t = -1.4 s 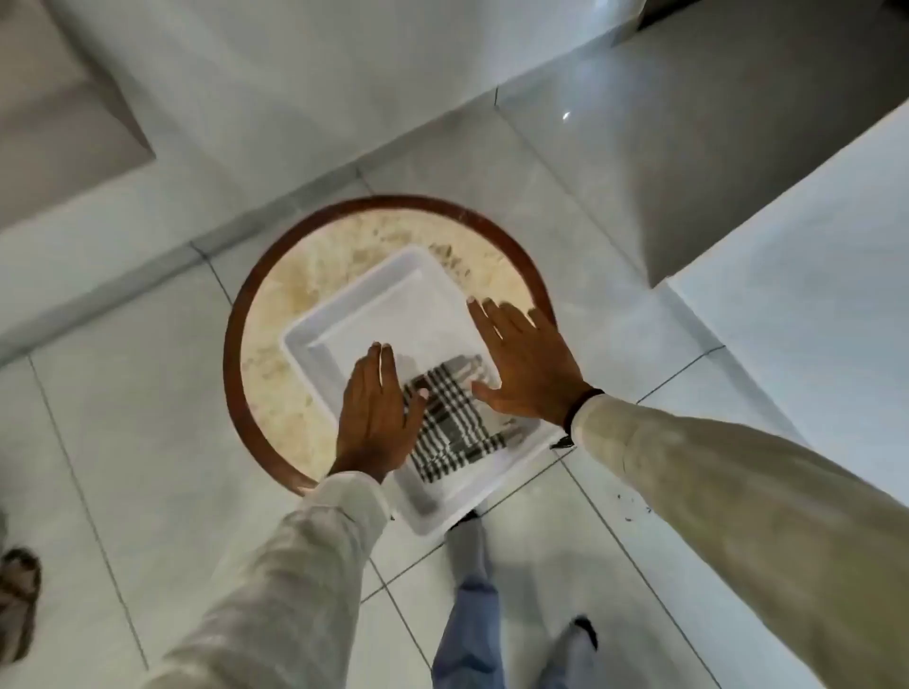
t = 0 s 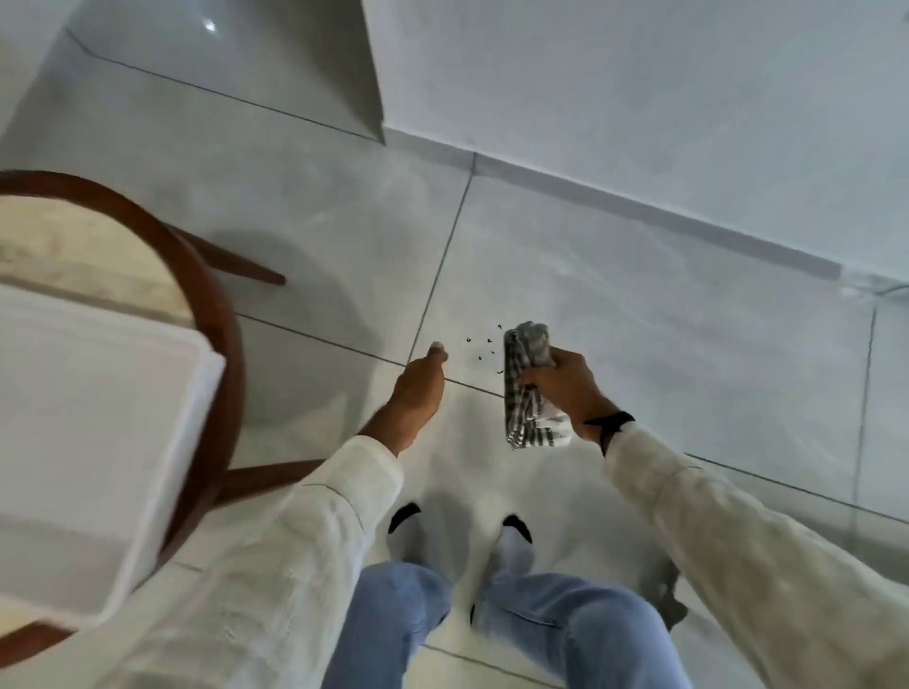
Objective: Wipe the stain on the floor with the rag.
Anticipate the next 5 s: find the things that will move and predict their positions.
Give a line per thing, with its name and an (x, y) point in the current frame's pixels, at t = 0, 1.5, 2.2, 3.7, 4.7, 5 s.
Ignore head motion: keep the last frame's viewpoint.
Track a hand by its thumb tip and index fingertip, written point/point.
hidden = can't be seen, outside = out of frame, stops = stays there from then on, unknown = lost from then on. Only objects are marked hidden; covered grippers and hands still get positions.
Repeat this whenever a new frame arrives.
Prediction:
black and white checkered rag: (531, 386) (486, 367) (489, 336) (484, 342) (491, 364) (499, 378)
left hand: (438, 343)/(465, 361) (443, 354)/(437, 329) (440, 353)/(437, 328) (441, 353)/(436, 328) (442, 355)/(437, 329) (458, 353)/(456, 348)
right hand: (522, 383)/(520, 373) (481, 367)/(483, 346) (482, 337)/(484, 315) (475, 341)/(480, 320) (489, 360)/(489, 363) (522, 356)/(517, 360)

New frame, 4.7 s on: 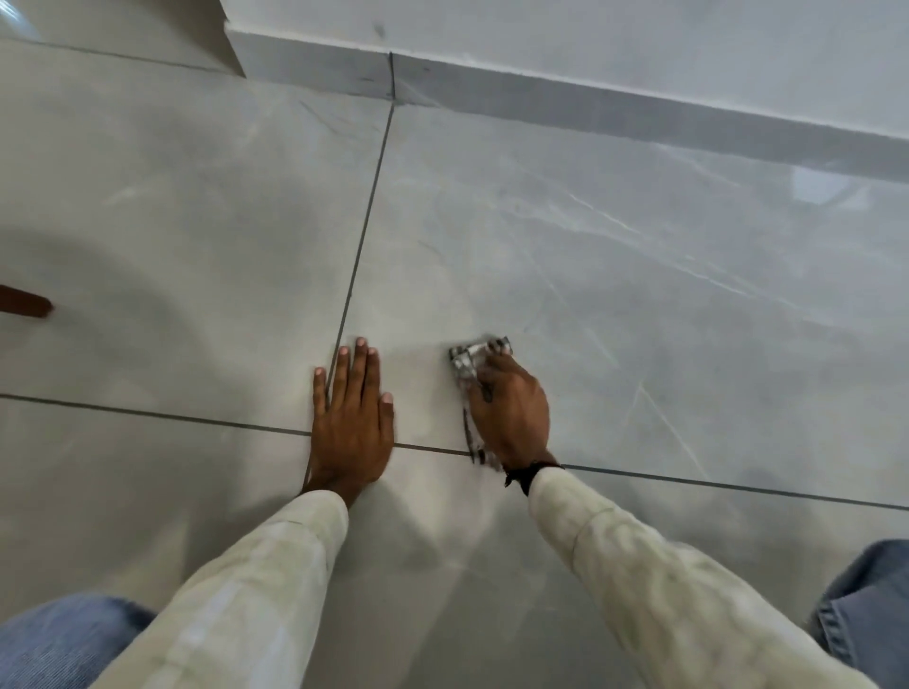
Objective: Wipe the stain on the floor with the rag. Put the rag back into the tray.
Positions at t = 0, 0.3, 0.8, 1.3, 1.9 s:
black and white checkered rag: (483, 395) (504, 416) (526, 413) hidden hidden
left hand: (382, 397)/(366, 349) (412, 387)/(408, 379) (483, 404)/(468, 395) unknown
right hand: (476, 390)/(476, 396) (538, 370)/(530, 379) (557, 408)/(558, 395) unknown

